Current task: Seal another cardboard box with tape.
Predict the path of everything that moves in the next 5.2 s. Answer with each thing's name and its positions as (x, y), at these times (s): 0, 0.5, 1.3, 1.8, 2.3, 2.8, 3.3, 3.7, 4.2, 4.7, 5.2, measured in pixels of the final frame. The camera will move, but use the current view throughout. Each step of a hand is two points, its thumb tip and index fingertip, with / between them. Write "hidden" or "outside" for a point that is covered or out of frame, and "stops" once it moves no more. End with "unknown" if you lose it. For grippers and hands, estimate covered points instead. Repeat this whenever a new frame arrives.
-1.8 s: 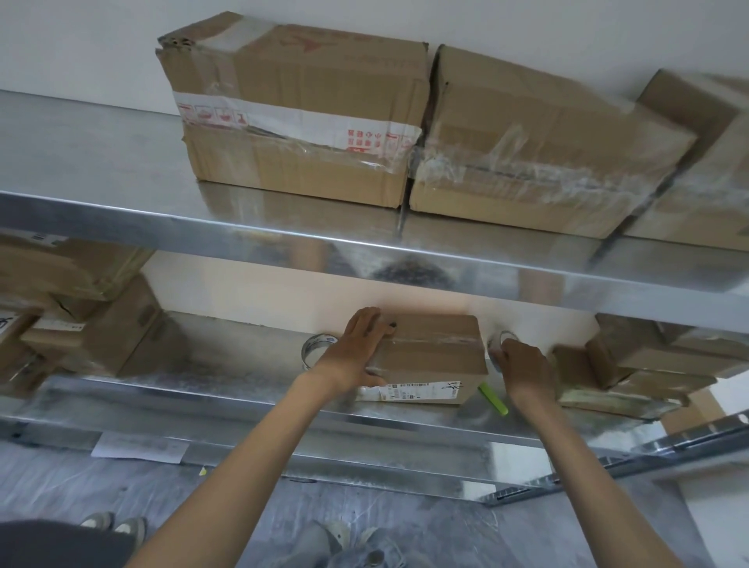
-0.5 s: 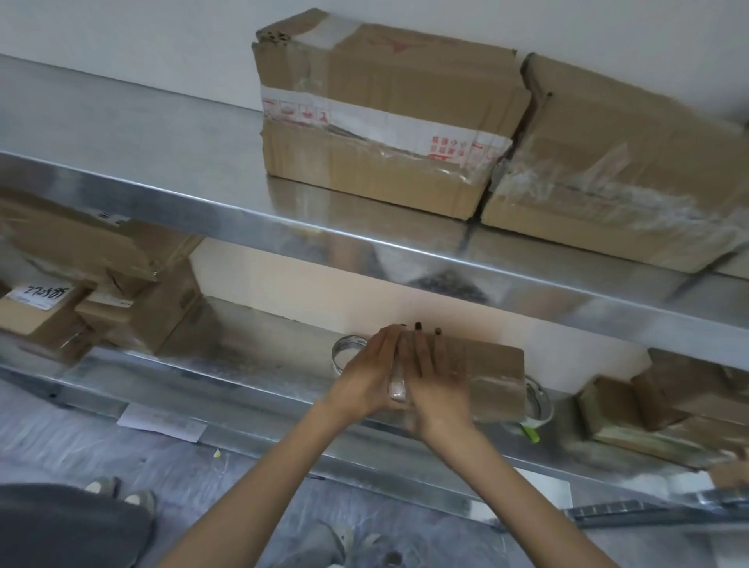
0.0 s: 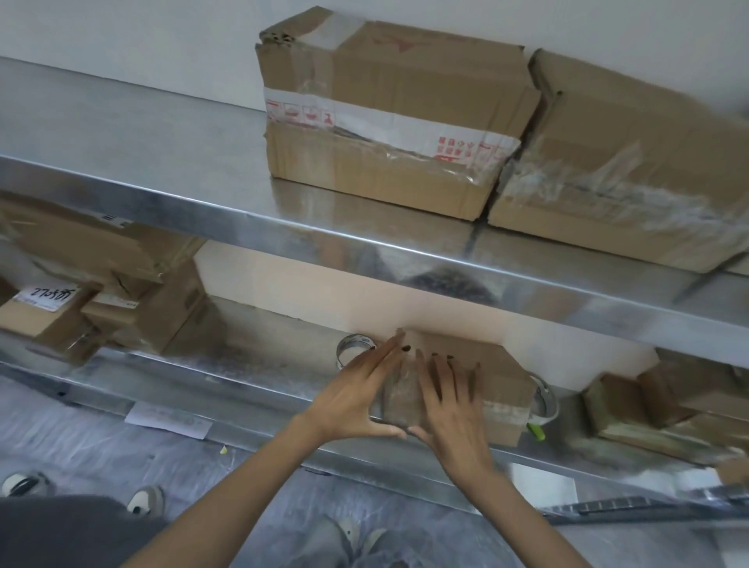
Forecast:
left hand: (410, 429)/(401, 338) (408, 417)/(407, 328) (410, 419)/(412, 329) (419, 370)/(386, 332) (419, 413)/(397, 347) (415, 421)/(398, 339) (428, 397)/(381, 333) (417, 428)/(404, 336) (418, 423)/(408, 339) (408, 381)/(398, 356) (391, 335)/(399, 345)
right hand: (407, 447)/(424, 358) (411, 470)/(414, 406) (415, 417)/(408, 333) (408, 427)/(421, 336) (424, 418)/(425, 375) (424, 399)/(405, 331) (415, 448)/(424, 354) (410, 448)/(417, 398) (405, 410)/(413, 363) (530, 396)/(524, 386) (554, 409)/(554, 379)

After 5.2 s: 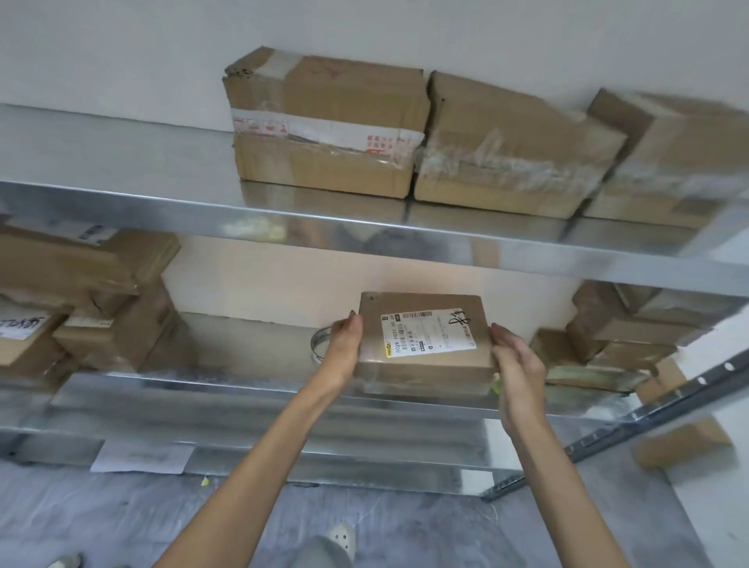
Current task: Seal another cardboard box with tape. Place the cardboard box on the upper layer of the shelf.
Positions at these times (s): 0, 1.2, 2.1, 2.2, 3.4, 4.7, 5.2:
cardboard box with white shipping label: (424, 343) (423, 34) (388, 63) (387, 61) (280, 26) stops
small cardboard box with barcode: (669, 305) (669, 305) (669, 305) (669, 305) (669, 305) (635, 317) (612, 310)
left hand: (356, 314)/(365, 323) outside outside outside (494, 306)/(512, 303) (639, 287)/(642, 300) unknown
right hand: (494, 350)/(492, 327) outside outside outside (612, 311)/(568, 321) outside unknown

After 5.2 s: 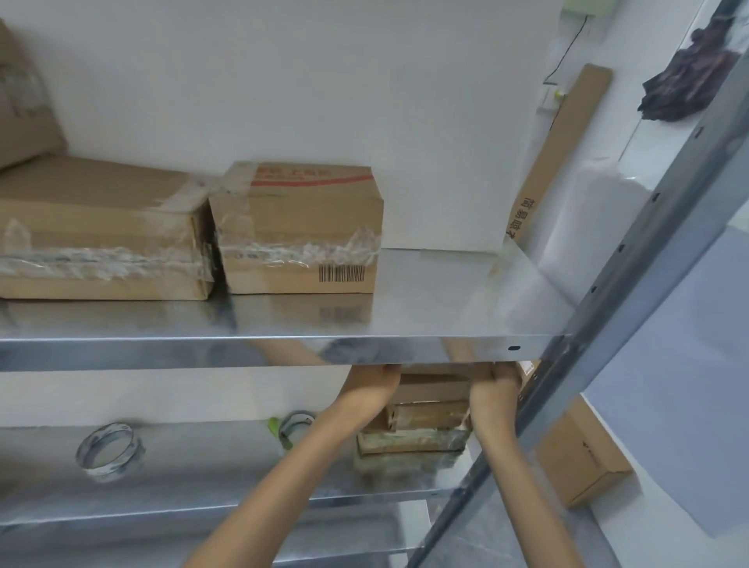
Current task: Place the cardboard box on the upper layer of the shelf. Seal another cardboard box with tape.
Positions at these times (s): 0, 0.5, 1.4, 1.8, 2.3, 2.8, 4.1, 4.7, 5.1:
small cardboard box with barcode: (405, 368) (385, 363) (201, 425) (207, 456) (202, 457) stops
clear tape roll with white printed core: (298, 429) (298, 429) (298, 429) (298, 429) (305, 434) (284, 414) (199, 517) (211, 530) (221, 526)

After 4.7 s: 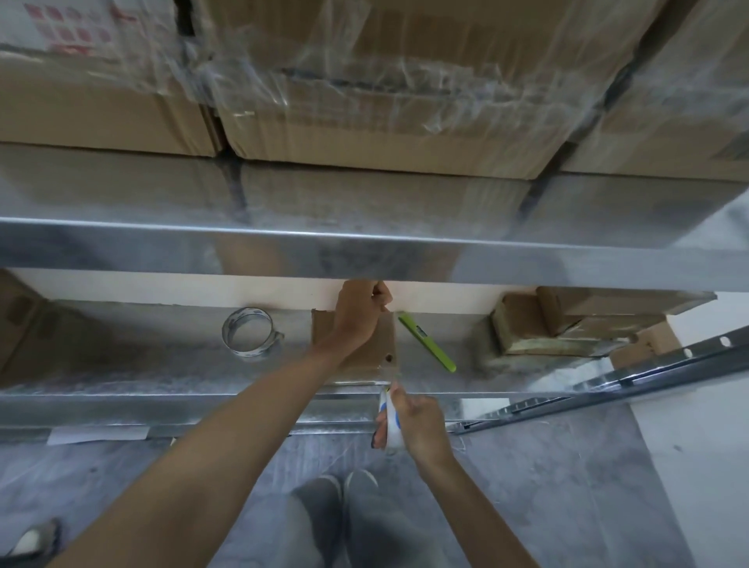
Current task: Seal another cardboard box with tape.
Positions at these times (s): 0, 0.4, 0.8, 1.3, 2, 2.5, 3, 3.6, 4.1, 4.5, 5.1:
small cardboard box with barcode: (357, 347) (357, 347) (358, 350) (359, 352) (342, 355) (338, 352) (337, 373) (346, 348) (340, 342) (346, 350) (346, 348)
clear tape roll with white printed core: (392, 420) (394, 414) (395, 419) (402, 420) (383, 421) (375, 421) (386, 421) (381, 420) (381, 409) (388, 413) (383, 407)
left hand: (382, 295)/(387, 303) (385, 304)/(387, 307) (380, 298)/(381, 307) (402, 350)/(386, 325) (373, 336)/(367, 323) (382, 373)/(372, 305) (371, 362)/(376, 319) (351, 334)/(347, 329) (351, 305)/(344, 316) (356, 307)/(352, 314) (396, 335)/(382, 312)
right hand: (392, 379)/(376, 427) (387, 376)/(378, 410) (390, 379)/(378, 411) (397, 379)/(388, 404) (380, 375)/(368, 409) (372, 372)/(361, 408) (384, 367)/(367, 408) (388, 374)/(368, 411) (386, 377)/(373, 406) (386, 378)/(376, 407) (385, 372)/(372, 404)

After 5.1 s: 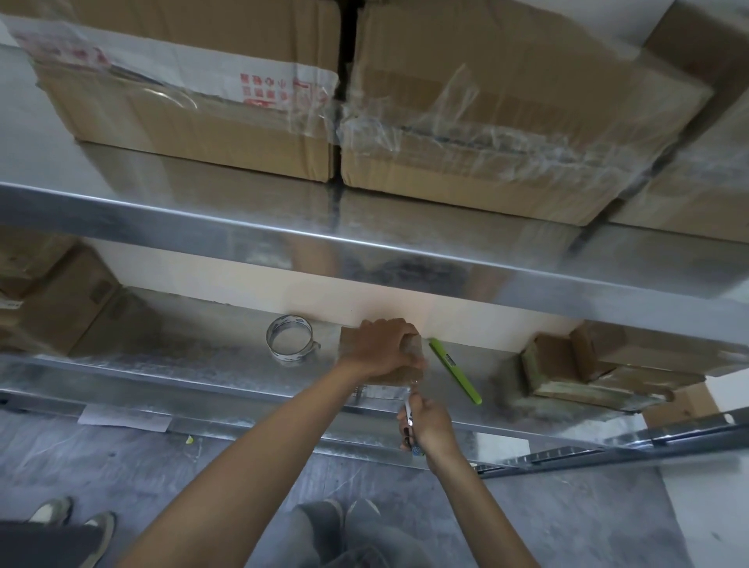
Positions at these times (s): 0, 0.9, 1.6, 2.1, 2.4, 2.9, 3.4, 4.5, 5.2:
clear tape roll with white printed core: (412, 424) (412, 424) (421, 380) (417, 336) (421, 367) (417, 401) (411, 427) stops
left hand: (429, 358)/(417, 335) (376, 398)/(405, 326) (383, 351)/(380, 332) (381, 326)/(370, 335) (382, 324)/(370, 332) (384, 324)/(371, 334) (386, 320)/(373, 322) (420, 347)/(406, 330) (411, 333)/(410, 321)
right hand: (414, 392)/(399, 421) (413, 391)/(397, 422) (425, 340)/(400, 372) (419, 309)/(403, 338) (428, 337)/(410, 363) (424, 364)/(408, 390) (416, 388)/(400, 415) stops

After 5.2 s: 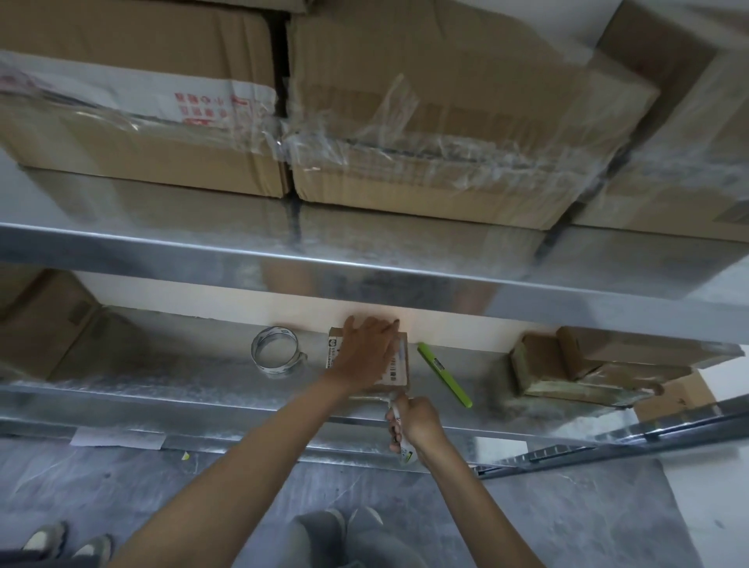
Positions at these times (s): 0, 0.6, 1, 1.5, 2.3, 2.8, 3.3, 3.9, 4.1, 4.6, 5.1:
small cardboard box with barcode: (369, 363) (363, 395) (367, 375) (370, 373) (365, 367) (362, 361) (360, 362) (357, 363) (357, 363) (354, 348) (357, 350)
clear tape roll with white printed core: (401, 431) (412, 430) (400, 409) (410, 440) (406, 419) (396, 433) (396, 438) (395, 430) (387, 430) (383, 420) (381, 423)
green utility knife: (445, 375) (445, 375) (445, 375) (445, 375) (445, 375) (445, 375) (445, 375) (445, 375) (445, 375) (445, 375) (424, 365)
left hand: (396, 339)/(395, 327) (382, 385)/(388, 352) (369, 370)/(360, 366) (370, 352)/(360, 356) (386, 339)/(372, 340) (386, 330)/(371, 337) (365, 358)/(368, 361) (400, 414)/(395, 400) (399, 411)/(392, 400) (388, 384)/(389, 379) (389, 387)/(389, 384)
right hand: (398, 395)/(389, 420) (407, 380)/(392, 426) (401, 374)/(381, 407) (409, 399)/(398, 436) (403, 380)/(394, 416) (396, 398)/(387, 434) (392, 400)/(380, 434) (391, 396)/(370, 416) (421, 358)/(420, 368) (366, 354)/(365, 323) (430, 366)/(440, 358)

